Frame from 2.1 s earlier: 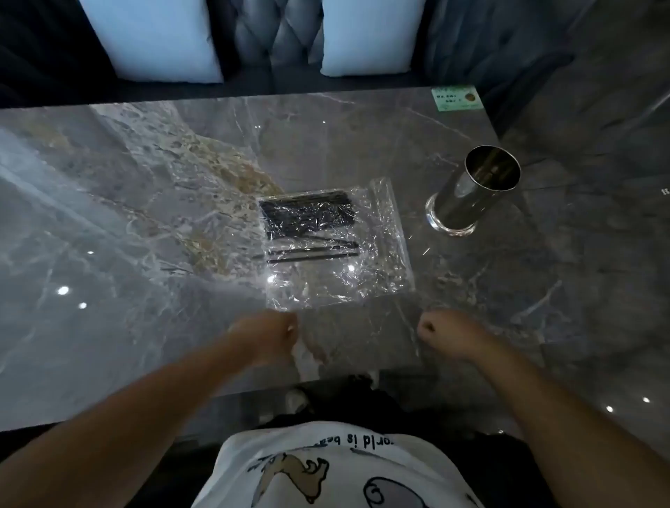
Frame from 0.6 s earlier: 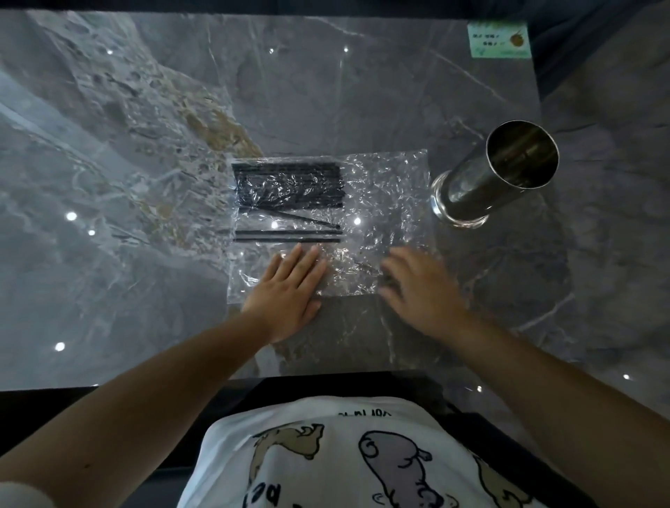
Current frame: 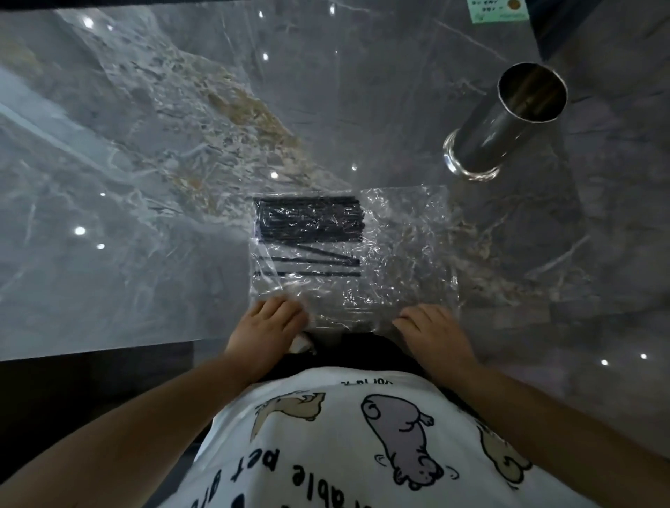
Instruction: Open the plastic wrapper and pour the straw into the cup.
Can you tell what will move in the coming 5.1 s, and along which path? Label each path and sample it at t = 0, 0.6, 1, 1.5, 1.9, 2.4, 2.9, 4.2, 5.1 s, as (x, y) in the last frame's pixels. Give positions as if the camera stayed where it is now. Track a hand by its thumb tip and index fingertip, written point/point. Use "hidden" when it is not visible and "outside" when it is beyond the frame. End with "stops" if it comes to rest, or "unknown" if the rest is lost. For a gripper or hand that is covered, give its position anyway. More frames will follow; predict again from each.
clear plastic wrapper: (354, 262) (340, 222) (399, 124) (400, 91) outside outside outside outside outside
bundle of black straws: (309, 222) (314, 220) (335, 190) (331, 174) (364, 101) (411, 47) (425, 44) (533, 78) (532, 92)
left hand: (280, 348)/(297, 322) (259, 184)/(266, 179) (261, 16)/(278, 15) outside (284, 163)/(284, 120) (327, 71)/(339, 78) (357, 35)/(371, 42) outside outside
right hand: (410, 343)/(399, 328) (448, 192)/(449, 187) (547, 36)/outside outside outside outside outside outside outside

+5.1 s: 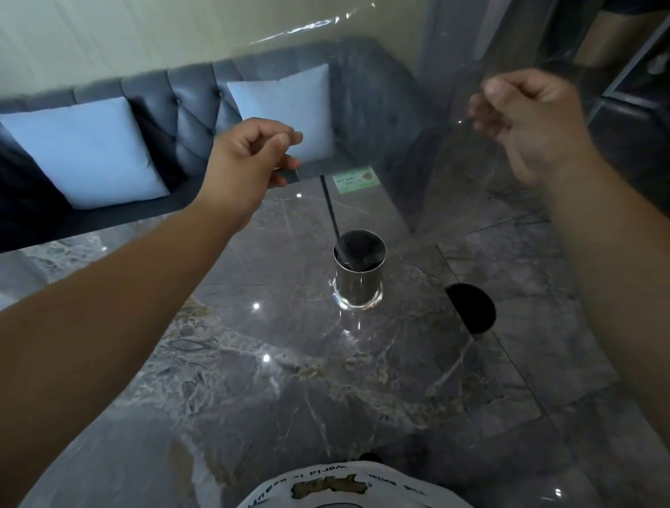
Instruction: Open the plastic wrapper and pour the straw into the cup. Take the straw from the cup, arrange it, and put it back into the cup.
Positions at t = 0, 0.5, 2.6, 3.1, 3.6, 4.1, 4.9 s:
clear plastic wrapper: (393, 131) (400, 145) (383, 130) (403, 132) (207, 129) (171, 356) (179, 347)
left hand: (281, 139)/(291, 139) (281, 155)/(288, 158) (274, 142)/(281, 148) (283, 140)/(283, 143) outside/(13, 52) (95, 317)/(95, 325) (145, 371)/(144, 356)
right hand: (489, 86)/(486, 87) (479, 92)/(477, 95) (458, 59)/(457, 67) unknown

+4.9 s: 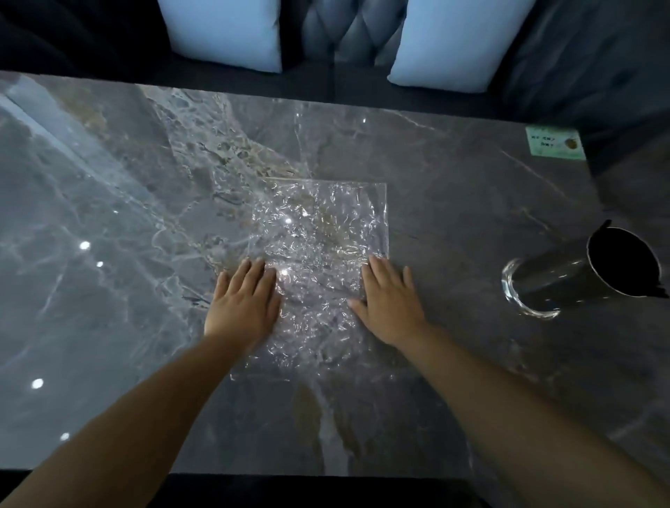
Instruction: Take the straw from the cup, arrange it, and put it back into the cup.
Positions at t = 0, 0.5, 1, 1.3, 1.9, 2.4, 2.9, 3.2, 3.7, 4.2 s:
bundle of black straws: (622, 262) (622, 262) (622, 262) (617, 262) (621, 288) (623, 291) (624, 290) (620, 290) (621, 290) (629, 291)
left hand: (277, 293)/(268, 271) (383, 307)/(370, 268) (649, 325)/(549, 258) (642, 294)/(591, 250) (615, 270)/(583, 263) (606, 295)/(579, 277) (594, 297)/(580, 274) (595, 297)/(580, 273) stops
right hand: (349, 299)/(367, 263) (518, 372)/(511, 364) (659, 236)/(638, 240) (636, 255)/(635, 262) (655, 284)/(649, 278) (655, 286)/(650, 267) (657, 280)/outside (658, 285)/(656, 270) (656, 271)/(660, 267) outside

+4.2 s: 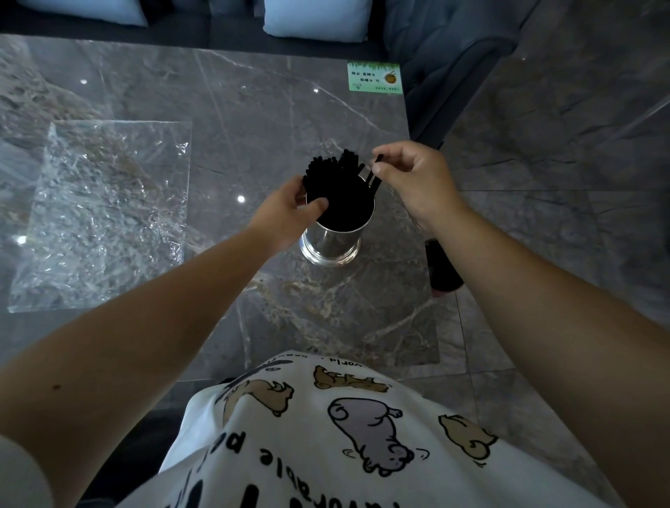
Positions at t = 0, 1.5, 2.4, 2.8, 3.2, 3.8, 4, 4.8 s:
single black straw: (368, 180) (283, 212) (283, 208) (285, 209) (283, 211) (281, 201) (291, 176) (269, 232)
single black straw: hidden hidden hidden hidden hidden (367, 169) (363, 133) (275, 239)
left hand: (324, 201)/(319, 185) (299, 202)/(311, 213) (299, 200)/(305, 215) (301, 201)/(305, 216) (301, 203)/(305, 218) (296, 191)/(311, 199) (302, 170)/(322, 172) (278, 216)/(296, 214)
right hand: (374, 165)/(372, 154) (369, 178)/(372, 172) (364, 156)/(368, 151) (366, 149)/(365, 144) (394, 163)/(393, 156) (387, 121)/(385, 129) (391, 63)/(395, 85) (332, 165)/(322, 148)

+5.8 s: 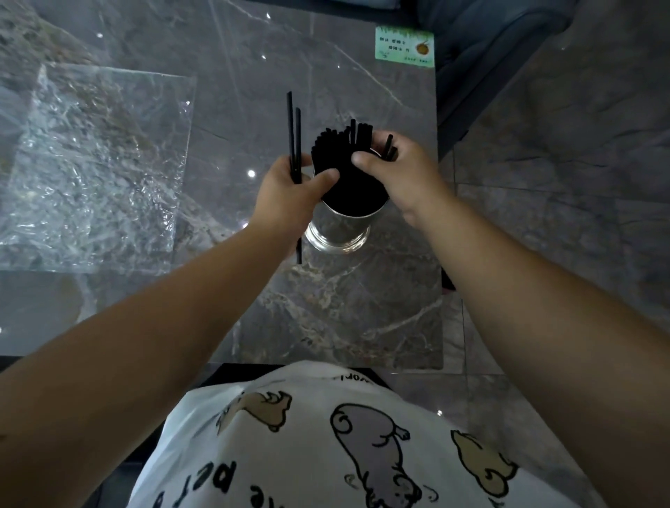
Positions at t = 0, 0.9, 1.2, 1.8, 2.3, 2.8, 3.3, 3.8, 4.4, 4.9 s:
right hand: (356, 158)/(355, 138) (361, 154)/(361, 131) (361, 145)/(358, 139) (370, 163)/(366, 144) (368, 183)/(367, 160) (355, 139)/(359, 138) (364, 153)/(364, 123) (363, 152)/(361, 143) (361, 152)/(365, 148) (359, 147)/(363, 156)

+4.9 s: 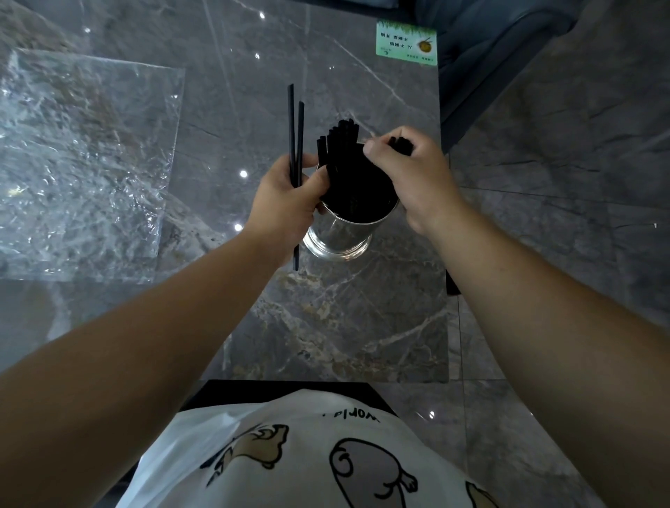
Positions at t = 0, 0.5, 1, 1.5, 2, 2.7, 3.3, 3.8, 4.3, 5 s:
single black straw: (293, 176) (294, 176) (294, 176) (295, 176) (295, 176) (273, 168) (263, 124) (231, 207) (236, 189) (231, 193)
single black straw: (299, 185) (300, 185) (301, 186) (301, 185) (301, 186) (280, 178) (272, 138) (242, 219) (245, 205) (243, 207)
single black straw: hidden hidden hidden hidden hidden (390, 127) (283, 147) (250, 216) (251, 204) (239, 211)
left hand: (334, 163)/(320, 166) (332, 164)/(321, 165) (330, 165)/(321, 166) (331, 164)/(323, 165) (332, 166)/(322, 167) (293, 144)/(297, 162) (285, 109)/(312, 116) (250, 188)/(264, 191) (254, 171)/(277, 181) (243, 171)/(270, 180)
right hand: (364, 145)/(369, 154) (378, 139)/(361, 133) (357, 151)/(361, 147) (371, 153)/(365, 134) (362, 144)/(355, 133) (404, 96)/(414, 94) (348, 31)/(347, 46) (353, 123)/(351, 129) unknown

